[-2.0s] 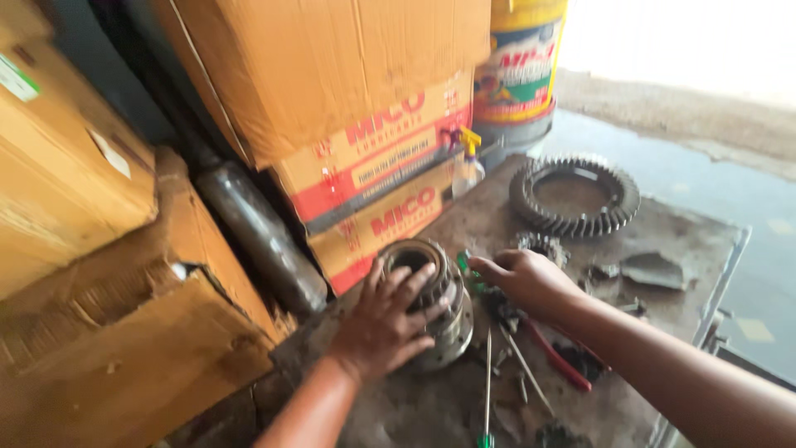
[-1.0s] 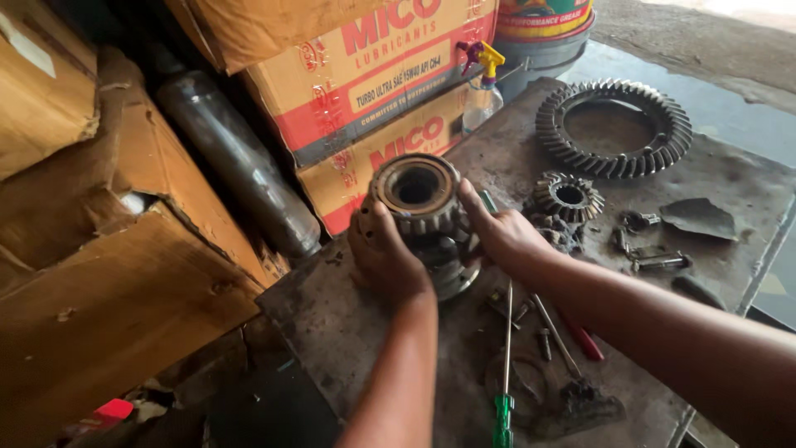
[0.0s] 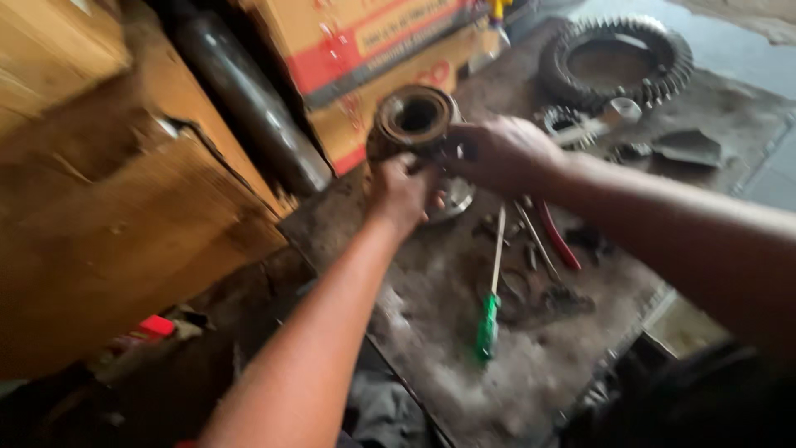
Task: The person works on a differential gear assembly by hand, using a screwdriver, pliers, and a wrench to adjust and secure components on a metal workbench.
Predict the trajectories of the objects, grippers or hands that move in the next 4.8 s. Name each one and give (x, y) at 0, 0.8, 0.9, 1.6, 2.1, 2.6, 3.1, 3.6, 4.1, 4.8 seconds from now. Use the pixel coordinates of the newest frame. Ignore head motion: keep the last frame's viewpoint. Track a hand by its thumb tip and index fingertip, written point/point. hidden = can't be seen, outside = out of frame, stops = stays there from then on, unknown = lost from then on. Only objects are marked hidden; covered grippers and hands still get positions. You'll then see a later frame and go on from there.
silver ring wrench: (557, 139) (558, 141) (545, 145) (507, 250) (539, 167) (505, 255) (520, 246) (550, 142) (468, 259) (550, 116)
left hand: (436, 161)/(437, 173) (439, 171)/(363, 142) (438, 167)/(366, 136) (441, 169)/(369, 138) (439, 172)/(368, 143) (439, 170)/(367, 143) (440, 167)/(366, 140) (438, 168)/(365, 142) (434, 161)/(362, 138) (436, 163)/(370, 136)
right hand: (443, 166)/(455, 151) (445, 161)/(467, 162) (446, 163)/(467, 168) (453, 178)/(452, 201) (452, 167)/(466, 171) (452, 186)/(450, 205) (451, 176)/(452, 202) (445, 159)/(457, 154) (442, 180)/(436, 201) (448, 150)/(474, 145)

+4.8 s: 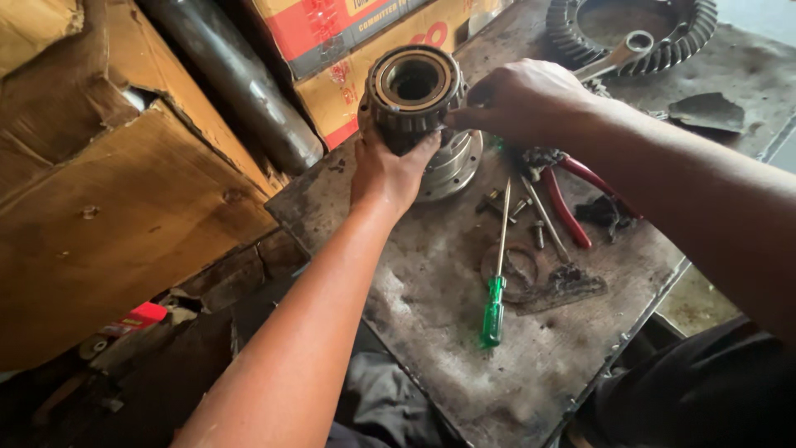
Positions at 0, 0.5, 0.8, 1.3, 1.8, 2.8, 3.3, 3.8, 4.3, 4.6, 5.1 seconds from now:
silver ring wrench: (566, 82) (549, 201) (437, 245) (496, 191) (568, 125) (557, 133) (478, 246) (552, 215) (557, 112) (545, 198) (439, 257)
left hand: (438, 138)/(364, 109) (441, 136)/(361, 113) (439, 138)/(361, 111) (439, 138)/(362, 112) (439, 144)/(361, 114) (444, 143)/(361, 117) (438, 143)/(363, 124) (439, 143)/(367, 132) (438, 146)/(361, 123) stops
right hand: (451, 124)/(479, 117) (456, 143)/(467, 169) (441, 167)/(432, 179) (459, 136)/(472, 162) (452, 138)/(484, 142) (459, 132)/(473, 139) (450, 165)/(446, 190) (458, 150)/(461, 174) (447, 137)/(469, 128) (454, 157)/(463, 167) (441, 171)/(431, 187)

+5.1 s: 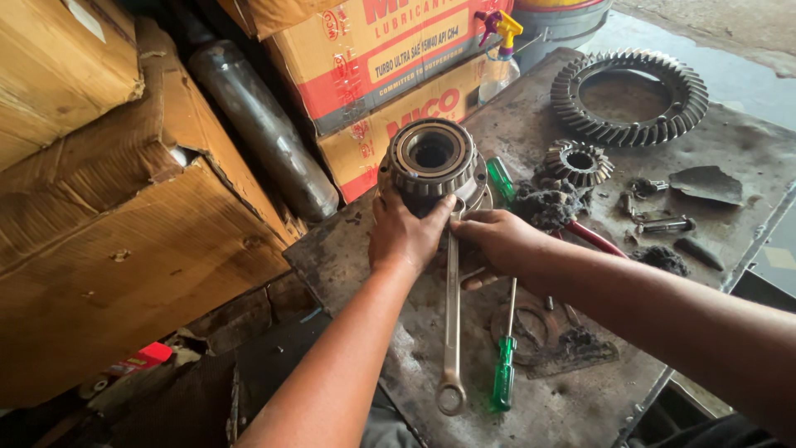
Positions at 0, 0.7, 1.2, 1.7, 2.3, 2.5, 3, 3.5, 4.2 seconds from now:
silver ring wrench: (453, 305) (578, 173) (449, 304) (565, 203) (434, 297) (460, 309) (582, 188) (448, 304) (506, 296)
right hand: (457, 222)/(446, 236) (475, 195)/(490, 189) (452, 225)/(440, 236) (474, 201)/(491, 204) (445, 231)/(434, 239) (454, 230)/(450, 230) (470, 205)/(496, 193) (453, 227)/(443, 234) (464, 217)/(455, 233)

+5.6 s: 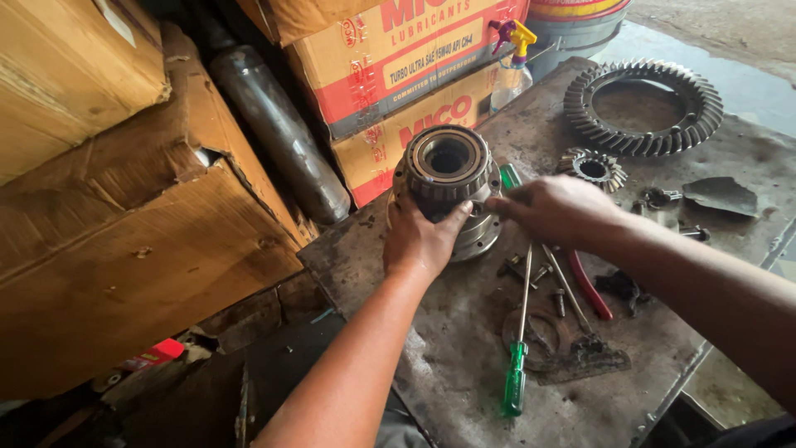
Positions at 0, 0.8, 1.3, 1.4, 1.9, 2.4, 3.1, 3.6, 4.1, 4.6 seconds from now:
silver ring wrench: hidden (450, 309) (592, 189) (592, 187) (463, 305) (594, 179) (576, 282) (581, 278) (580, 236) (578, 194)
right hand: (488, 206)/(501, 211) (471, 232)/(461, 236) (480, 202)/(507, 197) (481, 202)/(506, 195) (464, 231)/(453, 237) (479, 199)/(497, 188) (480, 217)/(483, 229) (484, 215)/(486, 232) (487, 210)/(489, 221) (480, 201)/(495, 196)

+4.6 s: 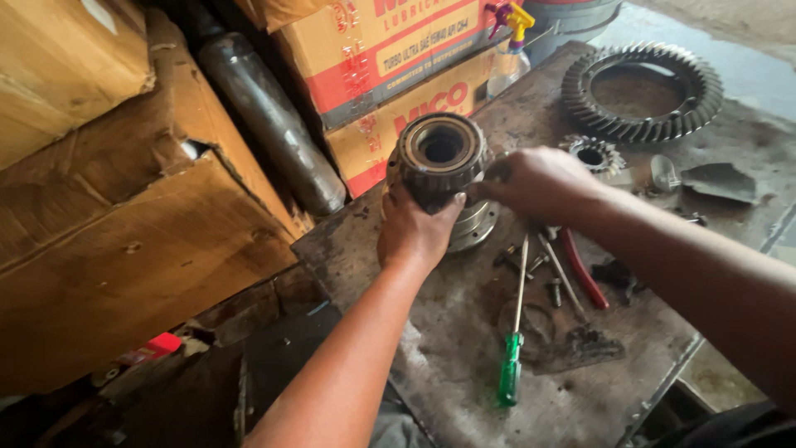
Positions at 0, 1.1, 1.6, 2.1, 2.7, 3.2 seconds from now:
silver ring wrench: (572, 184) (577, 265) (581, 202) (531, 289) hidden hidden
right hand: (473, 193)/(489, 187) (480, 207)/(480, 224) (481, 197)/(494, 198) (465, 212)/(459, 227) (482, 202)/(487, 220) (469, 207)/(473, 206)

